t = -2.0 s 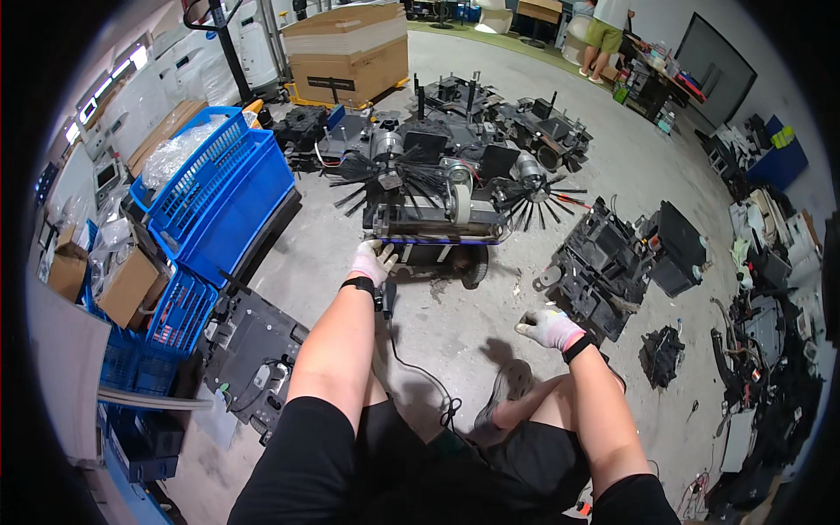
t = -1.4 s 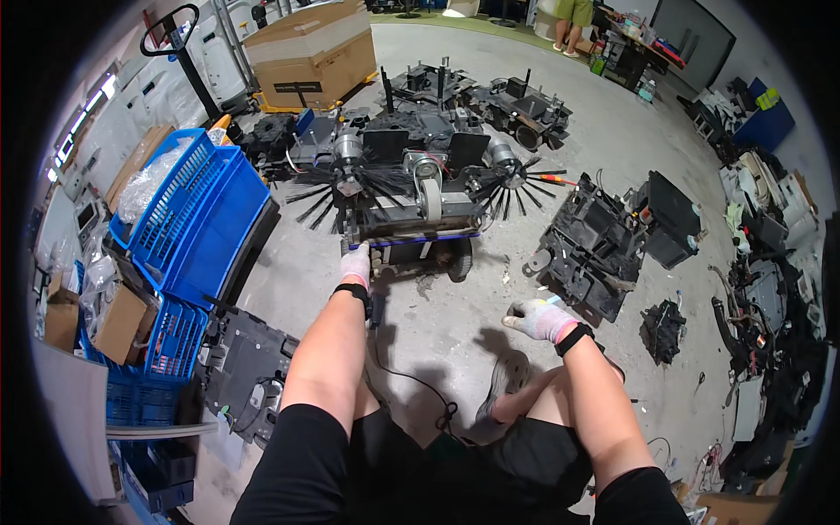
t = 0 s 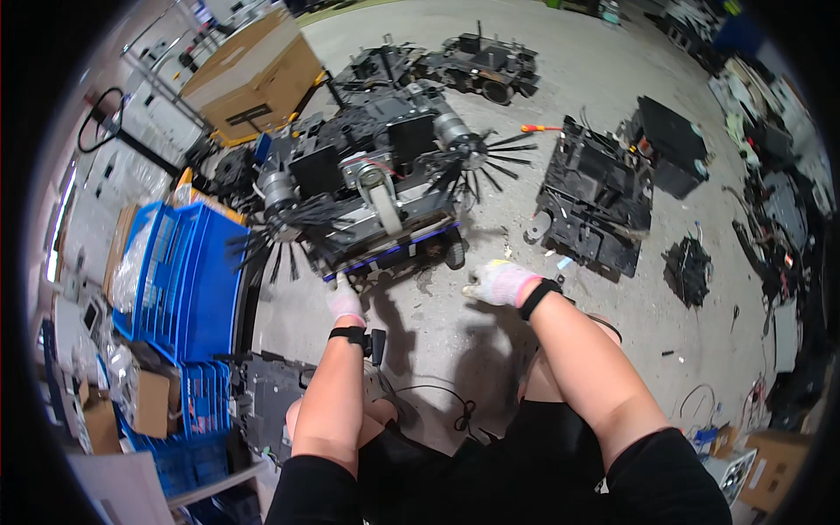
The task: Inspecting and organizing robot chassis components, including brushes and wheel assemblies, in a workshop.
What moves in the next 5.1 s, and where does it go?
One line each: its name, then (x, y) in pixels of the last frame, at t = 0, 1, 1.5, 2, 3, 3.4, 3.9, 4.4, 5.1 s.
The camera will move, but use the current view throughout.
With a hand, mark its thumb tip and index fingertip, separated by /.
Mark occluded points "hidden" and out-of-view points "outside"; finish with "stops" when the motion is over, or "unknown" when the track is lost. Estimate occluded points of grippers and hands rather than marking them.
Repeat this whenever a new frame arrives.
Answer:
small black plastic part: (560, 280) (560, 280) (560, 280) (560, 280) (560, 280) (560, 280) (560, 280) (560, 279) (640, 293)
left hand: (338, 271)/(347, 273) (315, 288)/(312, 287) (328, 301)/(316, 289) (325, 281)/(331, 285) (327, 281)/(335, 281) (323, 282)/(332, 279) (334, 269)/(304, 269) (328, 269)/(312, 283) (329, 255)/(317, 252)
right hand: (467, 291)/(479, 283) (445, 235)/(449, 227) (453, 234)/(455, 231) (460, 230)/(467, 227) (467, 229)/(471, 229) (485, 238)/(483, 240) (578, 304)/(582, 304) (556, 287)/(561, 281) (569, 349)/(562, 346)

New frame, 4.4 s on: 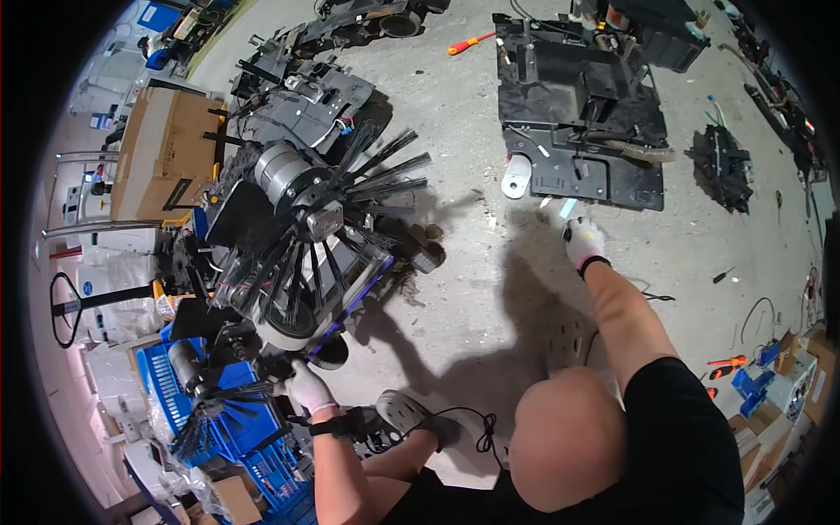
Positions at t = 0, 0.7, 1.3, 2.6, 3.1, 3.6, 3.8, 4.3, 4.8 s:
small black plastic part: (568, 234) (683, 271) hidden hidden hidden hidden hidden hidden hidden
black radial side brush: (207, 408) (207, 408) (207, 408) (207, 408) (207, 408) (207, 408) (207, 408) (215, 400) (216, 391)
left hand: (294, 356)/(290, 369) (291, 333)/(282, 329) (238, 411)/(243, 385) (231, 428)/(233, 409) (236, 426)/(239, 408) (236, 421)/(232, 402) (225, 422)/(215, 408) (228, 417)/(198, 411) (259, 401)/(227, 381)
right hand: (568, 238)/(571, 227) (602, 326)/(593, 320) (825, 315)/(812, 299) (474, 301)/(484, 287) (468, 314)/(481, 294) (479, 310)/(493, 288) (489, 311)/(504, 292) (497, 314)/(505, 293) (496, 312)/(508, 288)

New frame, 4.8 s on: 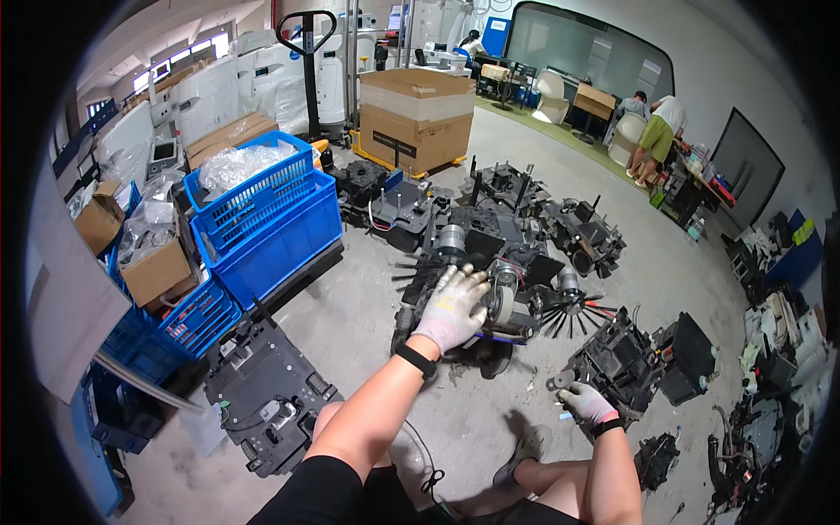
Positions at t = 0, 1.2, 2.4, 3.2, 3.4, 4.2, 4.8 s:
left hand: (481, 308)/(486, 283) (441, 372)/(432, 357) (462, 389)/(456, 370) (463, 389)/(459, 369) (462, 389)/(457, 369) (425, 304)/(410, 287) (396, 282)/(388, 268)

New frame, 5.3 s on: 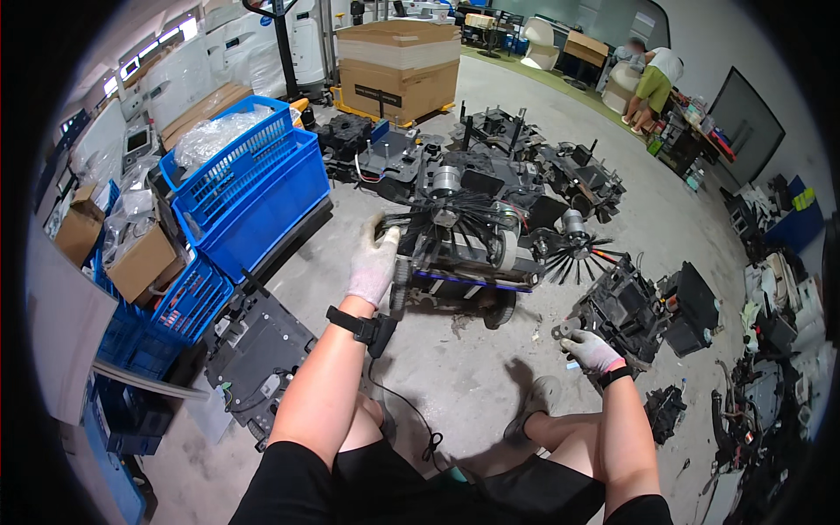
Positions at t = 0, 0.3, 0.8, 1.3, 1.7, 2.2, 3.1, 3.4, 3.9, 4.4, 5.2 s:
left hand: (395, 229)/(380, 213) (397, 231)/(380, 217) (397, 237)/(384, 229) (428, 303)/(421, 290) (430, 304)/(424, 295) (434, 306)/(422, 295) (434, 308)/(424, 298) (436, 308)/(426, 299) (436, 306)/(427, 295) stops
right hand: (564, 343)/(567, 345) (564, 343)/(568, 345) (562, 344)/(566, 346) (558, 339)/(582, 313) (549, 350)/(560, 335) (567, 358)/(555, 362) (552, 359)/(548, 355) stops

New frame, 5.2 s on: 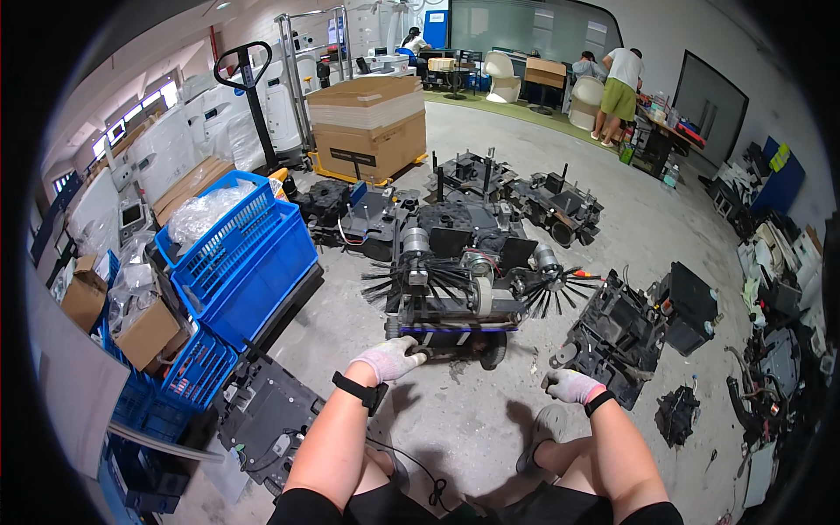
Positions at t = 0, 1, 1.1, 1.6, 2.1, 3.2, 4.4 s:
left hand: (424, 358)/(414, 345) (404, 295)/(368, 266) (412, 293)/(379, 262) (429, 303)/(421, 288) (422, 300)/(397, 284) (407, 295)/(367, 276) (475, 384)/(471, 381)
right hand: (551, 390)/(549, 387) (519, 389)/(517, 382) (509, 386)/(506, 378) (503, 374)/(502, 367) (502, 377)/(500, 370) (630, 335)/(626, 334) (513, 506)/(512, 508)

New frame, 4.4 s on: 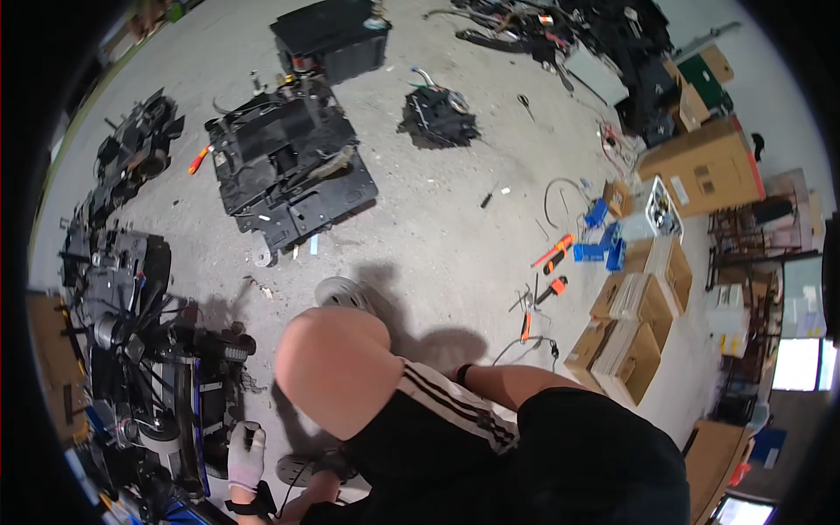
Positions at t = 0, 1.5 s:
left hand: (261, 434)/(258, 433) (200, 489)/(200, 483)
right hand: (428, 377)/(430, 372) (487, 202)/(483, 204)

